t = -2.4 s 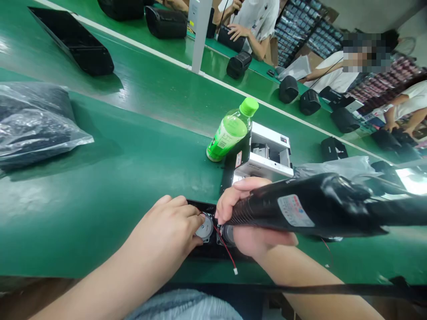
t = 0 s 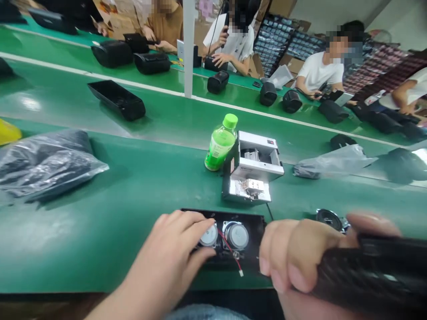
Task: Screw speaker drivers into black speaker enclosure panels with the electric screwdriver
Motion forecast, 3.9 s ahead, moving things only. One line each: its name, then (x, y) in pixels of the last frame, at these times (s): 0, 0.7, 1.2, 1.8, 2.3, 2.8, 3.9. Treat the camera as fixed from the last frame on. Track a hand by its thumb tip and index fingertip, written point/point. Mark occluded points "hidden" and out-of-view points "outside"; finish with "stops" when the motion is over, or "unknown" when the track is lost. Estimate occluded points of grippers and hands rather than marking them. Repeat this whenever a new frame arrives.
black electric screwdriver: (360, 274) (286, 246) (259, 270) (281, 272) (340, 144) (326, 182) (332, 167)
black speaker enclosure panel: (223, 240) (225, 239) (223, 241) (223, 239) (248, 239) (245, 238) (249, 238)
left hand: (210, 245)/(217, 225) (208, 246)/(212, 233) (208, 245)/(213, 232) (205, 246)/(210, 237) (231, 239)/(236, 230) (219, 265)/(205, 205) (214, 224)/(222, 229)
right hand: (378, 253)/(360, 214) (356, 282)/(268, 209) (250, 249)/(232, 248) (290, 304)/(247, 233) (373, 149)/(295, 140) outside/(315, 141) outside/(334, 129)

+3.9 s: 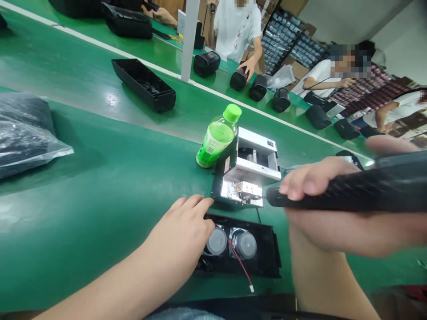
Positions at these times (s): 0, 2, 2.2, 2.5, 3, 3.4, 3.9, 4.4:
black electric screwdriver: (357, 189) hidden (262, 202) (255, 207) (253, 195) (385, 196) (371, 166) (315, 300)
black speaker enclosure panel: (235, 247) (223, 247) (222, 248) (223, 247) (222, 246) (230, 245) (230, 245) (223, 247)
left hand: (199, 230)/(206, 235) (208, 288)/(197, 206) (208, 287)/(197, 205) (208, 284)/(197, 205) (209, 283)/(197, 206) (201, 276)/(193, 204) (200, 273)/(192, 205) (204, 284)/(197, 205)

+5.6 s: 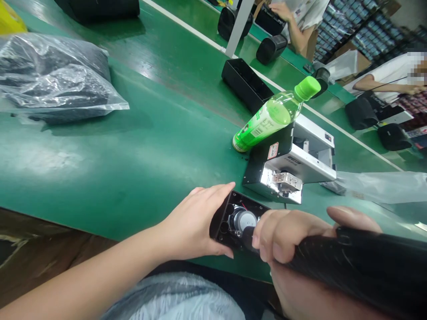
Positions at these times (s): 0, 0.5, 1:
black electric screwdriver: (354, 267) (353, 275) (363, 313)

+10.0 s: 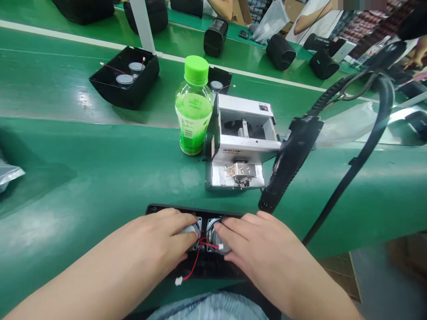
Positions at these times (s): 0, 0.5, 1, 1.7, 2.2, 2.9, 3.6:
black electric screwdriver: (291, 162) (291, 162) (291, 162) (375, 162) hidden hidden hidden
round speaker driver with red wire: (191, 233) (190, 231) (189, 229) (189, 230) (177, 223) stops

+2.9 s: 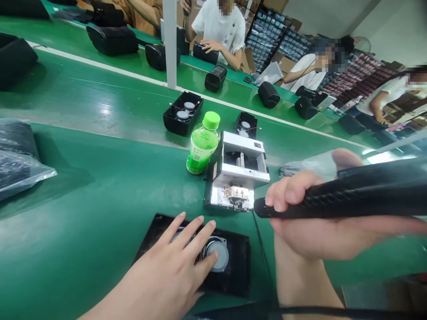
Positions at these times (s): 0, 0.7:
black electric screwdriver: (347, 196) (328, 157)
right hand: outside/(323, 149) (370, 168)/(284, 135)

